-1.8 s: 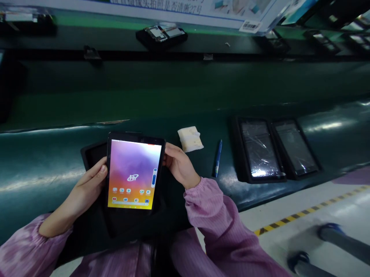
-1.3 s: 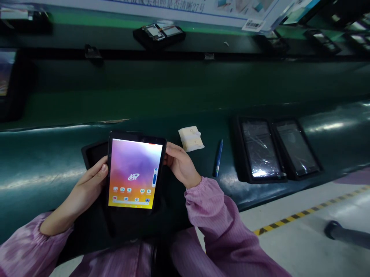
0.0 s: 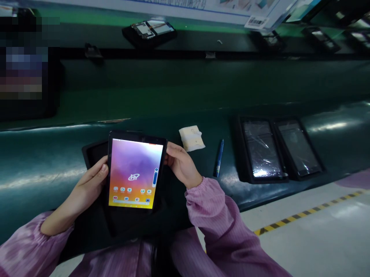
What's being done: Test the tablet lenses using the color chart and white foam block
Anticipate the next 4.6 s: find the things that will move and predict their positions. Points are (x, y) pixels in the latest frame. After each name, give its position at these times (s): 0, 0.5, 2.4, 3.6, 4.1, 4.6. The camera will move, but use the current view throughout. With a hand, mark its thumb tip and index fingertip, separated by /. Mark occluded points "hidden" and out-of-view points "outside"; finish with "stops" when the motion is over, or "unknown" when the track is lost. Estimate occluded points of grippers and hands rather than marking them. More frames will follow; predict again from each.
black tablet with lit screen: (135, 175) (134, 175) (145, 143) (159, 109) stops
left hand: (110, 163)/(113, 153) (111, 163)/(113, 156) (145, 175)/(123, 145) unknown
right hand: (164, 147)/(161, 153) (164, 147)/(161, 152) (184, 136)/(178, 139) unknown

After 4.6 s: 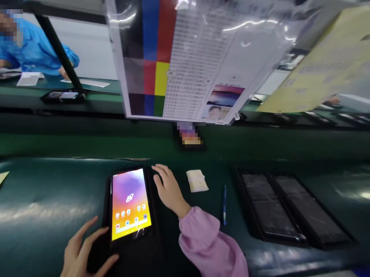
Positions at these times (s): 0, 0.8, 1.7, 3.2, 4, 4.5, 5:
black tablet with lit screen: (131, 203) (131, 212) (130, 219) (131, 217) (131, 215) (129, 211) (129, 210)
left hand: (107, 247)/(105, 226) (105, 188)/(108, 174) (116, 170)/(126, 173) (115, 170)/(126, 173) (114, 171)/(125, 173) (107, 171)/(117, 171) (104, 170)/(117, 170)
right hand: (156, 175)/(150, 168) (150, 182)/(144, 178) (154, 177)/(146, 185) (151, 182)/(145, 182) (153, 178)/(145, 182) (134, 228)/(143, 176) (135, 229)/(142, 178)

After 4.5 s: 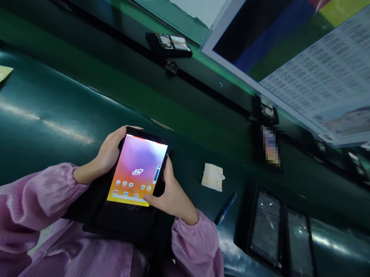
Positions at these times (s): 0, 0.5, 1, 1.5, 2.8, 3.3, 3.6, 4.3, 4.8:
black tablet with lit screen: (137, 172) (136, 172) (137, 174) (137, 180) (132, 186) (136, 188) (135, 188) (135, 185) (135, 184)
left hand: (128, 126)/(139, 131) (126, 123)/(139, 128) (125, 124)/(136, 129) (123, 127)/(135, 134) (127, 129)/(133, 134) (132, 133)/(137, 139) (130, 133)/(136, 138) (129, 133)/(133, 138) (127, 132)/(133, 136)
right hand: (142, 198)/(165, 148) (142, 200)/(163, 149) (141, 199)/(159, 149) (163, 171)/(160, 156) (167, 167)/(148, 177) (174, 163)/(153, 169) (171, 166)/(155, 177) (163, 176)/(152, 184) (173, 163)/(154, 172)

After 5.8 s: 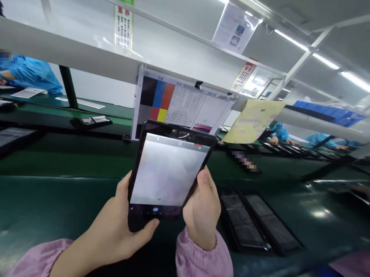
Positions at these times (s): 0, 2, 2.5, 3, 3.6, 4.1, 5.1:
black tablet with lit screen: (166, 174) (170, 169) (156, 177) (129, 228) (130, 237) (130, 234) (130, 233)
white foam block: (178, 195) (178, 195) (178, 195) (178, 195) (173, 192) (161, 184) (157, 187)
left hand: (151, 214)/(136, 169) (132, 209)/(139, 172) (129, 193)/(138, 173) (100, 226)/(107, 222) (118, 241)/(109, 219) (125, 256)/(114, 220) (126, 260)/(114, 218)
right hand: (204, 166)/(196, 156) (203, 170)/(195, 160) (178, 162)/(174, 158) (171, 180)/(174, 175) (166, 188)/(173, 186) (160, 188)/(158, 184) (155, 191)/(152, 189)

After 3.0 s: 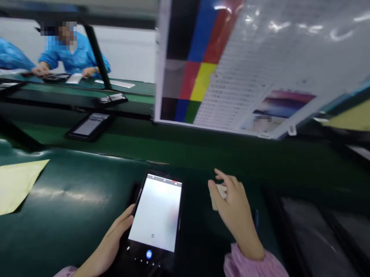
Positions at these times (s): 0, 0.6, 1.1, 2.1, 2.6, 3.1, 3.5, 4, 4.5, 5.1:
black tablet with lit screen: (156, 218) (156, 228) (157, 227) (157, 225) (158, 224) (158, 219) (158, 219) (159, 218) (159, 220) (158, 222)
white foam block: (219, 194) (210, 193) (195, 183) (189, 185) (186, 183) (181, 183) (183, 186) (180, 185) (181, 185) (186, 185)
left hand: (128, 210)/(136, 205) (143, 232)/(136, 205) (150, 249)/(141, 207) (151, 253)/(141, 206) (150, 254)/(141, 204) (148, 256)/(140, 202) unknown
right hand: (210, 179)/(213, 170) (200, 185)/(210, 183) (192, 186)/(191, 181) (186, 188)/(182, 185) (185, 187)/(182, 185) (182, 188)/(181, 184) (182, 192)/(182, 187) (182, 191)/(180, 188) (182, 188)/(181, 187) (184, 190)/(186, 186)

